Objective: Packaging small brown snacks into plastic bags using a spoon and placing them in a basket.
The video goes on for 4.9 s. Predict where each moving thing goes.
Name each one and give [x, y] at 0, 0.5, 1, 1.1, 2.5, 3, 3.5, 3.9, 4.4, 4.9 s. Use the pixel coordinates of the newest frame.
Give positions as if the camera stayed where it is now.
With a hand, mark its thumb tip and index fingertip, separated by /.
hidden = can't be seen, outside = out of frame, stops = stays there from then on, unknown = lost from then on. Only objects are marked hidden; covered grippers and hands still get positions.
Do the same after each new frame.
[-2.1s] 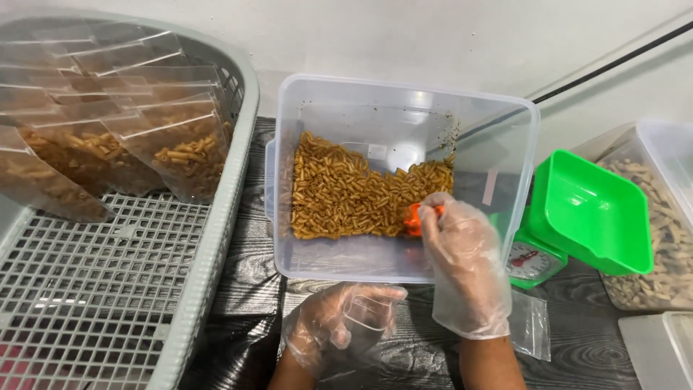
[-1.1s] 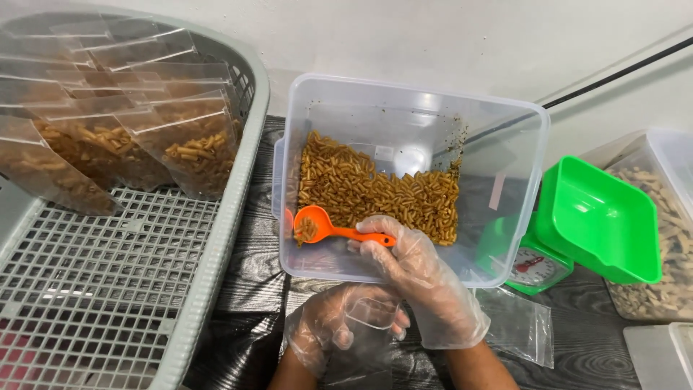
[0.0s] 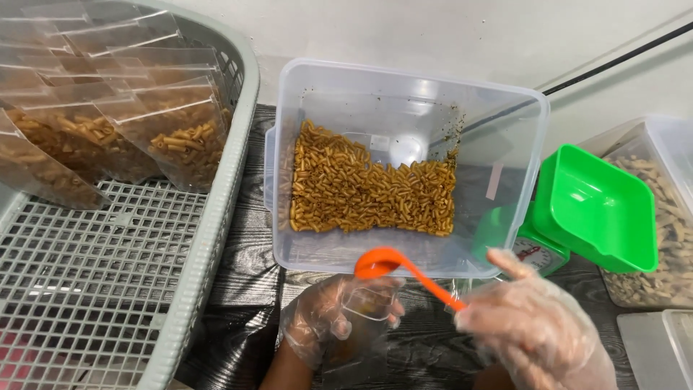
orange plastic spoon: [414, 271] [449, 176] [398, 210] [376, 213] [408, 276] [443, 212] [364, 219] [335, 220] [413, 225] [412, 281]
right hand: [500, 332]/[462, 316] [456, 196]/[447, 187] [409, 215]/[405, 211] [392, 217]/[385, 213] [501, 339]/[454, 321] [451, 212]/[449, 203] [376, 232]/[372, 220] [361, 231]/[354, 221] [458, 233]/[447, 219] [488, 334]/[455, 326]

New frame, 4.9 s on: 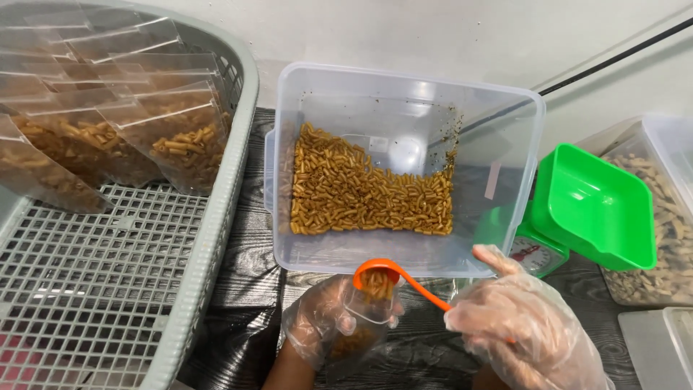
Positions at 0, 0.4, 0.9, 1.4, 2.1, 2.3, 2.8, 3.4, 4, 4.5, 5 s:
orange plastic spoon: [412, 282] [419, 238] [382, 216] [342, 219] [368, 223] [411, 242] [404, 284] [389, 213] [328, 222] [356, 217] [417, 268]
right hand: [487, 334]/[454, 326] [473, 286]/[457, 270] [391, 215]/[387, 214] [359, 237]/[352, 227] [407, 229]/[394, 220] [461, 253]/[447, 241] [487, 338]/[453, 330] [400, 212]/[393, 213] [357, 235]/[345, 232] [396, 221]/[380, 219] [492, 308]/[462, 295]

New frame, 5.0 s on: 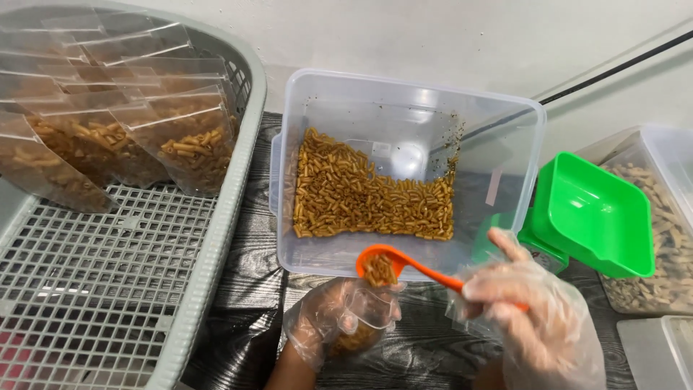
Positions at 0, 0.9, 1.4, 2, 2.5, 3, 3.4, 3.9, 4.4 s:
orange plastic spoon: [424, 270] [370, 218] [339, 223] [374, 220] [416, 273] [416, 253] [365, 220] [336, 225] [344, 221]
right hand: [498, 309]/[468, 297] [392, 222]/[378, 219] [360, 241]/[349, 233] [418, 226]/[398, 232] [500, 325]/[464, 312] [491, 301]/[465, 283] [380, 233]/[371, 222] [344, 247]/[336, 232] [373, 225]/[349, 231]

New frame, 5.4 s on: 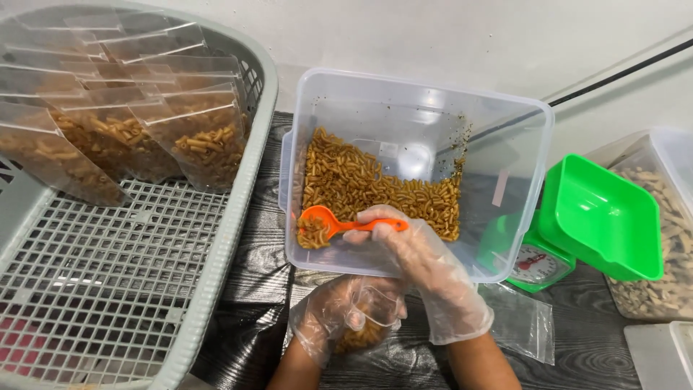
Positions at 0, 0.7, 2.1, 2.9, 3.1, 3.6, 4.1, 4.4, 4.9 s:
orange plastic spoon: [349, 225] [443, 268] [335, 220] [427, 238] [433, 269] [434, 260] [371, 218] [342, 219] [342, 220]
right hand: [383, 227]/[357, 229] [498, 300]/[460, 286] [348, 225]/[340, 221] [467, 238]/[447, 235] [475, 296]/[448, 289] [470, 296]/[447, 288] [414, 191]/[383, 208] [347, 228]/[342, 220] [354, 221]/[341, 219]

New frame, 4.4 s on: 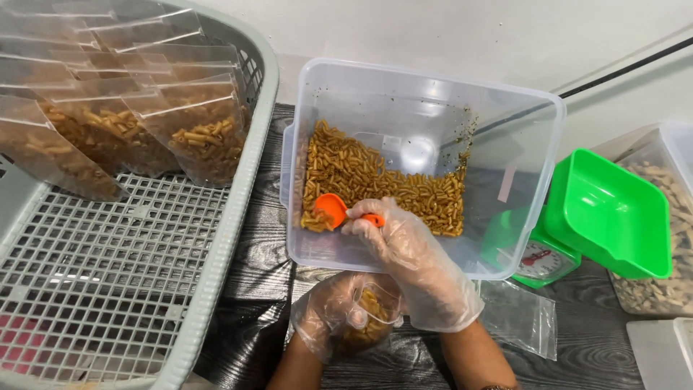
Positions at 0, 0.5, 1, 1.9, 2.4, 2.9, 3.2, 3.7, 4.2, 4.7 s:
orange plastic spoon: [345, 214] [346, 215] [381, 209] [430, 208] [361, 199] [341, 214] [353, 209] [440, 245] [440, 286] [403, 207]
right hand: [351, 223]/[345, 215] [358, 217]/[344, 214] [417, 208]/[392, 215] [454, 229]/[434, 220] [362, 215]/[356, 207] [346, 217]/[333, 214] [389, 199]/[368, 199] [500, 254]/[463, 247] [502, 333]/[461, 322] [409, 206]/[408, 209]

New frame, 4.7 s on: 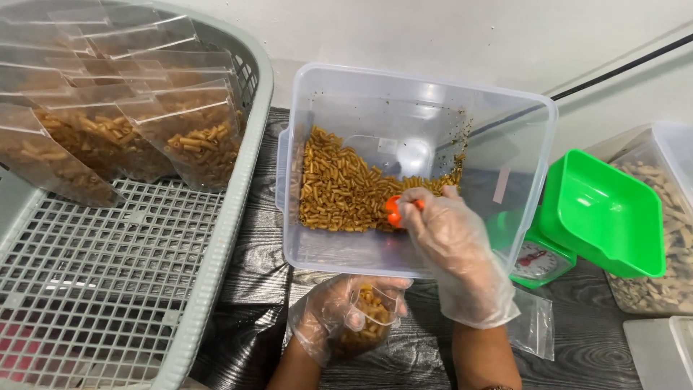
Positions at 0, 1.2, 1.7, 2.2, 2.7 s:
orange plastic spoon: [398, 208] [373, 213] [436, 276] [431, 285] [401, 204]
right hand: [405, 207]/[404, 209] [413, 212]/[394, 214] [482, 310]/[458, 302] [496, 329]/[452, 324] [415, 202]/[405, 202]

